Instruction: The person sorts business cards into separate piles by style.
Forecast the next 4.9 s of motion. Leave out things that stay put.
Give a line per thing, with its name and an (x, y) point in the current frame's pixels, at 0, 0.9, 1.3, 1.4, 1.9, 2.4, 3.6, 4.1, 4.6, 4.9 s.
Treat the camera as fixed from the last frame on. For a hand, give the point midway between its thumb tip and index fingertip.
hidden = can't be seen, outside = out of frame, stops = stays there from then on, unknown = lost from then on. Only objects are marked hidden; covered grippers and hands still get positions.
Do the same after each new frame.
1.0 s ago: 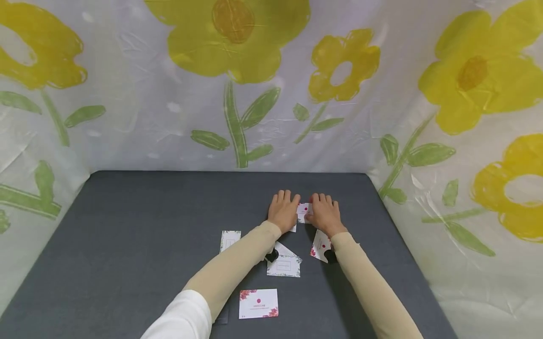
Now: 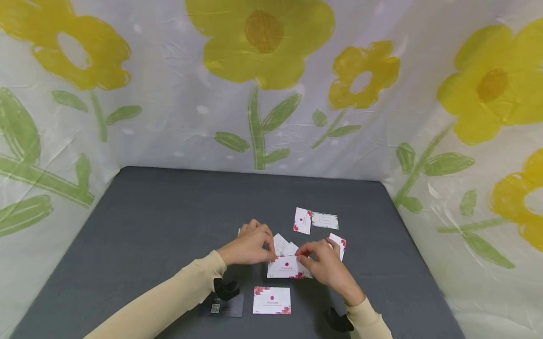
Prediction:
white card with red flowers: (286, 266) (271, 300) (271, 300) (272, 302) (272, 302) (272, 302) (272, 302) (272, 302) hidden hidden
white card with red flowers: (303, 220) (303, 220) (303, 220) (303, 220) (302, 220) (304, 221) (292, 221) (278, 289) (275, 300) (275, 301)
left hand: (269, 258) (253, 285) (256, 281) (261, 271) (291, 225) (294, 221) (276, 220) (259, 277) (256, 287) (260, 287)
right hand: (293, 257) (280, 287) (282, 283) (286, 273) (297, 213) (297, 211) (300, 220) (285, 279) (283, 291) (282, 289)

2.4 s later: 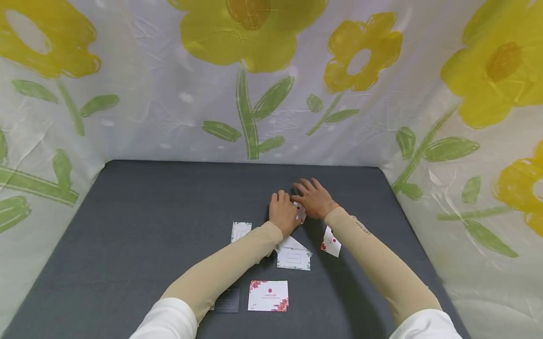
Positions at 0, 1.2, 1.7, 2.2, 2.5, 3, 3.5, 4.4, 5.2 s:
white card with red flowers: (300, 213) (286, 216) (271, 288) (269, 299) (268, 301) (269, 299) (274, 300) stops
white card with red flowers: (331, 242) (331, 242) (331, 242) (331, 242) (331, 242) (331, 242) (331, 242) (334, 243) (320, 220)
left hand: (290, 213) (270, 214) (254, 273) (251, 283) (255, 283) (256, 295) (266, 285) (323, 242) (305, 212)
right hand: (293, 203) (295, 213) (281, 274) (278, 286) (278, 284) (272, 296) (282, 280) (330, 232) (321, 221)

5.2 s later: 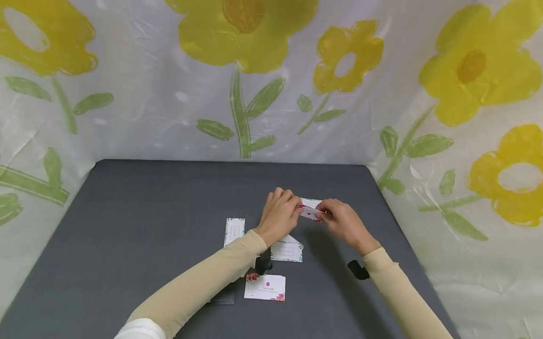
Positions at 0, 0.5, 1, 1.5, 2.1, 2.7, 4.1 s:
white card with red flowers: (311, 212) (278, 266) (268, 286) (267, 283) (268, 281) (280, 282) (280, 282)
white card with green leaf border: (287, 251) (287, 251) (287, 251) (287, 251) (287, 251) (290, 250) (309, 249)
left hand: (296, 207) (257, 252) (252, 275) (249, 273) (250, 286) (276, 243) (291, 242)
right hand: (312, 215) (278, 250) (272, 277) (270, 277) (269, 288) (290, 247) (308, 242)

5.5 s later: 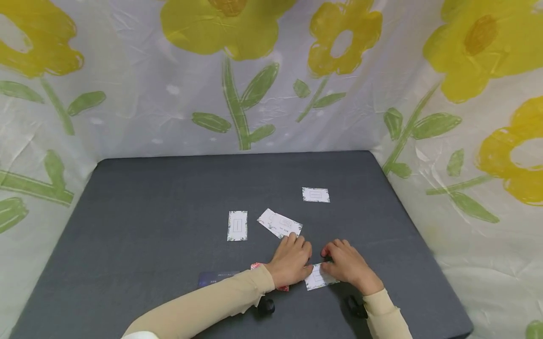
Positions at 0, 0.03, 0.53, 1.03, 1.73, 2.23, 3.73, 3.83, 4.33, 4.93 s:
white card with green leaf border: (286, 226) (286, 226) (287, 226) (286, 225) (315, 248) (319, 277) (311, 285) stops
left hand: (304, 258) (304, 256) (274, 215) (271, 216) (298, 239) (302, 266) (263, 211) (262, 213) (262, 215) (261, 210)
right hand: (318, 260) (318, 259) (289, 229) (287, 227) (316, 236) (320, 263) (280, 221) (277, 224) (277, 226) (285, 218)

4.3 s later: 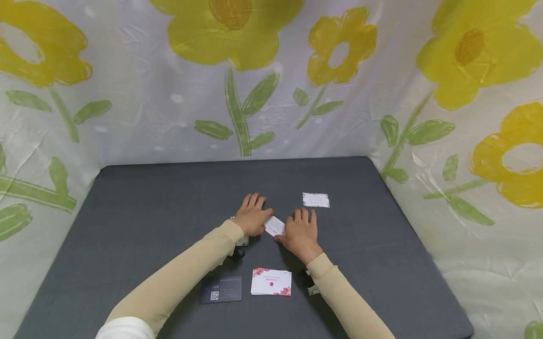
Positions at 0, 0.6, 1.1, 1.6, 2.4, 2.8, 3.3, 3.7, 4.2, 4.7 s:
white card with green leaf border: (275, 226) (276, 225) (305, 233) (323, 277) stops
left hand: (263, 220) (263, 215) (290, 231) (307, 268) (303, 270) (305, 262) (298, 200) stops
right hand: (279, 231) (286, 222) (313, 226) (329, 262) (326, 264) unknown

